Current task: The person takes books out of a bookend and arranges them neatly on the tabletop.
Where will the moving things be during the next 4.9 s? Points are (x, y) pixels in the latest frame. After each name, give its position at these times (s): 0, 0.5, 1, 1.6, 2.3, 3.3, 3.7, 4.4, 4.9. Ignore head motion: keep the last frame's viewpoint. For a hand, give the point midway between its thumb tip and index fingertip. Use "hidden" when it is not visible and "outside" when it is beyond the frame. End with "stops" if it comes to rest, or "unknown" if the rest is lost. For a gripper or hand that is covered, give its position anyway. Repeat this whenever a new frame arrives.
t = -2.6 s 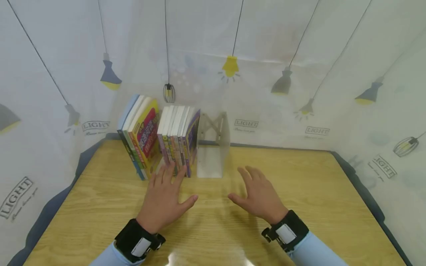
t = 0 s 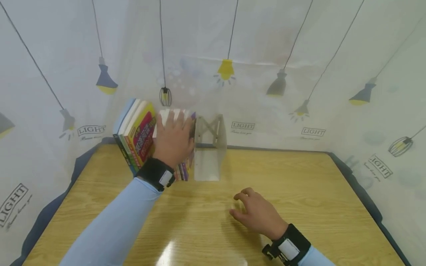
purple and yellow book: (192, 140) (190, 141) (189, 141) (189, 142) (187, 146) (179, 164) (176, 170) (207, 203) (208, 209)
left hand: (194, 129) (192, 133) (191, 136) (190, 141) (186, 153) (172, 166) (167, 173) (193, 198) (193, 201)
right hand: (232, 202) (230, 203) (232, 203) (232, 202) (231, 203) (233, 203) (235, 198) (226, 188) (227, 200)

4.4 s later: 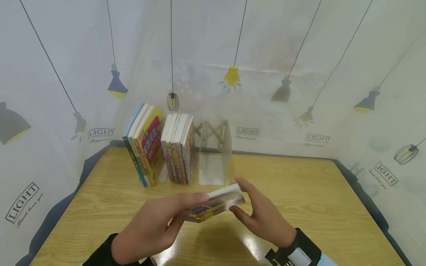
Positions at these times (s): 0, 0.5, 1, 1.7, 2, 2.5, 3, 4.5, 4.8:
purple and yellow book: (213, 205) (215, 210) (222, 202) (256, 182) (266, 180) (265, 188) (264, 193) (263, 190) (263, 190)
left hand: (199, 199) (199, 202) (198, 193) (198, 189) (202, 192) (199, 192) (199, 191) (199, 188) (196, 168)
right hand: (231, 191) (232, 203) (241, 198) (269, 181) (279, 178) (277, 184) (277, 187) (234, 196) (236, 198)

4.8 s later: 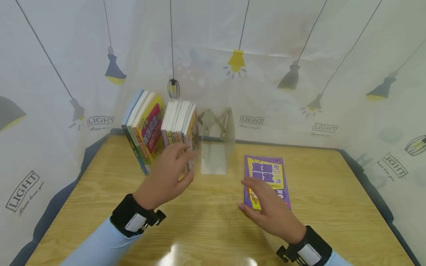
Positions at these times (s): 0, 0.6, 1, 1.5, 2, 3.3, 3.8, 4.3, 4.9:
pale lavender book with orange title: (190, 134) (190, 134) (192, 132) (192, 133) (192, 137) (181, 154) (197, 181) (217, 208) (222, 207)
left hand: (198, 159) (203, 125) (201, 127) (203, 135) (199, 147) (176, 167) (186, 193) (199, 213) (201, 202)
right hand: (239, 190) (241, 191) (241, 192) (243, 190) (245, 188) (244, 191) (241, 190) (239, 209) (242, 206)

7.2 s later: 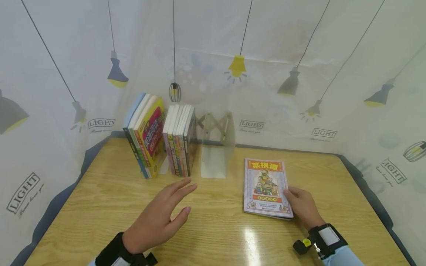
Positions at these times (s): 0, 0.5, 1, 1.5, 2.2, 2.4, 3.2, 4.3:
left hand: (196, 193) (197, 193) (198, 193) (198, 193) (192, 157) (193, 146) (196, 135) (195, 146)
right hand: (282, 186) (280, 183) (254, 184) (236, 195) (235, 205) (236, 209) stops

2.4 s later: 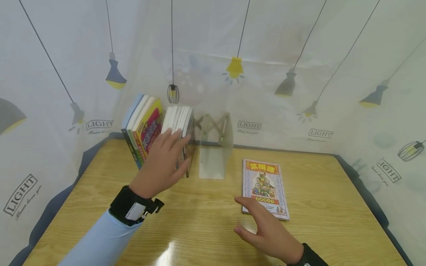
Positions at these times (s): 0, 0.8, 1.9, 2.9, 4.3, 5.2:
dark brown Sherlock Holmes book: (188, 140) (189, 140) (190, 142) (193, 142) (204, 189) (218, 215)
left hand: (191, 147) (194, 136) (193, 147) (191, 159) (192, 197) (195, 206)
right hand: (234, 209) (232, 209) (232, 210) (232, 212) (238, 204) (240, 215)

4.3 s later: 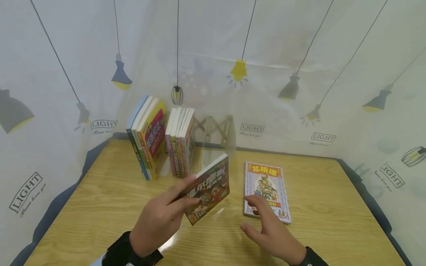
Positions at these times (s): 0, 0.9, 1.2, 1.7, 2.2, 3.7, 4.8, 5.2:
dark brown Sherlock Holmes book: (207, 190) (221, 216) (221, 214) (230, 203) (259, 181) (266, 192) stops
left hand: (195, 198) (198, 207) (200, 199) (197, 193) (197, 192) (200, 198) stops
right hand: (241, 206) (242, 217) (243, 217) (251, 211) (273, 192) (285, 193) (240, 194) (235, 198)

